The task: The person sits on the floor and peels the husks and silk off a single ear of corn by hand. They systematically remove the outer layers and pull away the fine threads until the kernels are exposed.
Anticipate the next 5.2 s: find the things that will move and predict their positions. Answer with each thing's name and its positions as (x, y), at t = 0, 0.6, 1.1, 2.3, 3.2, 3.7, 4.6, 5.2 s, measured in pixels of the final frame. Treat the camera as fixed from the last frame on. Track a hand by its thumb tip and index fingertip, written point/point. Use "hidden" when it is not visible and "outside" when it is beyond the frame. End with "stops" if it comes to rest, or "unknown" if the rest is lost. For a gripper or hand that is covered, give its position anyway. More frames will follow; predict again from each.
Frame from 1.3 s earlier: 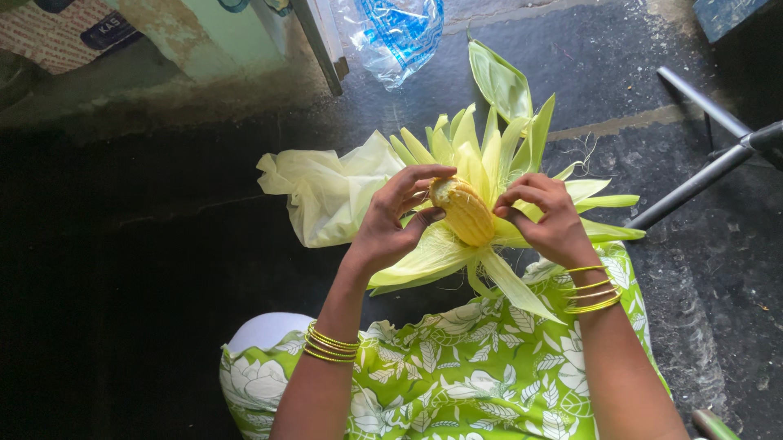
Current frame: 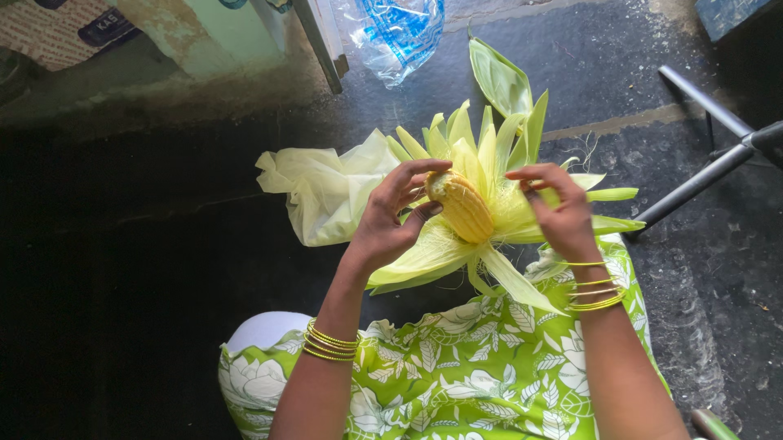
ear of corn with peeled-back husks: (465, 209) (463, 210) (464, 210) (492, 213) (504, 208) (489, 212) (480, 219) (471, 226)
left hand: (434, 211)/(446, 168) (436, 210)/(446, 167) (436, 209)/(446, 166) (463, 213)/(463, 204) (472, 224)/(469, 176) (453, 204)/(457, 193) (453, 202)/(453, 198) (435, 199)/(441, 194)
right hand: (516, 191)/(510, 181) (491, 209)/(493, 203) (514, 182)/(521, 179) (480, 234)/(497, 181) (496, 216)/(510, 170) (477, 231)/(489, 182) (468, 246)/(476, 192) (463, 255)/(465, 204)

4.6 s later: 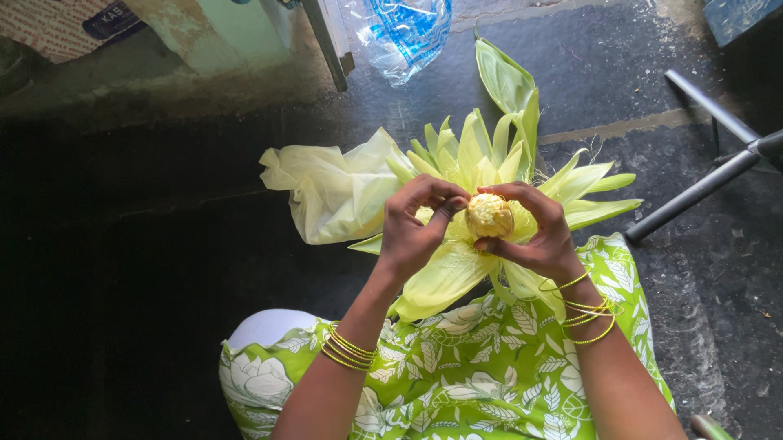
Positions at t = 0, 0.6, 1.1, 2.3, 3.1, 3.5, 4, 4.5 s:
left hand: (462, 202)/(462, 199) (444, 199)/(450, 194) (426, 187)/(437, 180) (461, 218)/(461, 215) (489, 247)/(490, 174) (488, 241)/(489, 179) (479, 234)/(472, 162) (491, 249)/(484, 188)
right hand: (476, 247)/(485, 193) (471, 256)/(474, 205) (477, 255)/(479, 203) (485, 242)/(492, 193) (498, 224)/(497, 185) (510, 216)/(513, 195) (529, 182)/(526, 179) (493, 222)/(505, 182)

